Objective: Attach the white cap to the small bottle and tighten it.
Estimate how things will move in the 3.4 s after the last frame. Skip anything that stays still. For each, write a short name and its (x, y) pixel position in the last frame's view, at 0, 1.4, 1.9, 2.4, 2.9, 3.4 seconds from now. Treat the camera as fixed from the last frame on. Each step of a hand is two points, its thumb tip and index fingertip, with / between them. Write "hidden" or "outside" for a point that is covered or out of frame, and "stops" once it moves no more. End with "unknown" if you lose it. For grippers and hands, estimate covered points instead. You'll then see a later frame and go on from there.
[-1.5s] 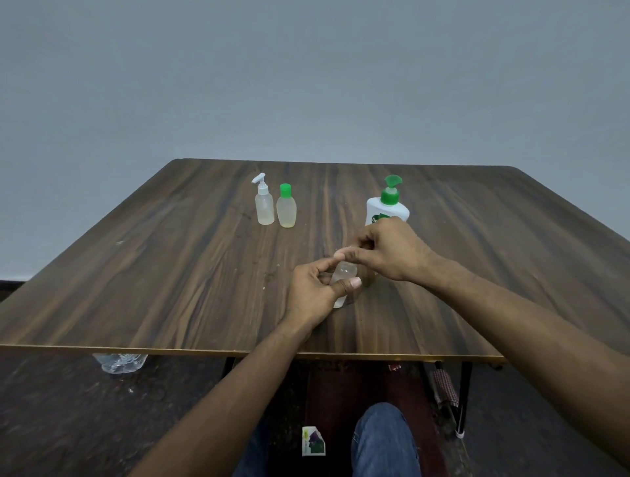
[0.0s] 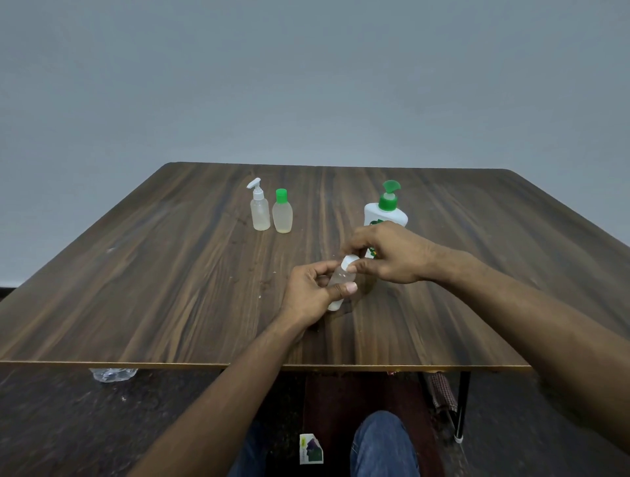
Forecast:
small clear bottle: (340, 287) (303, 217) stops
white bottle cap: (349, 263) (304, 199) stops
white Dettol bottle with green pump: (385, 218) (385, 218) (385, 218) (385, 218) (363, 208) (333, 207)
left hand: (354, 285)/(352, 262) (263, 226)/(257, 207) (266, 225)/(254, 205) (265, 265)/(266, 249) (272, 273)/(274, 254) (272, 274)/(275, 255)
right hand: (344, 266)/(344, 260) (304, 198)/(310, 199) (297, 204)/(311, 197) (365, 251)/(379, 264) (358, 215)/(370, 202) (332, 213)/(338, 198)

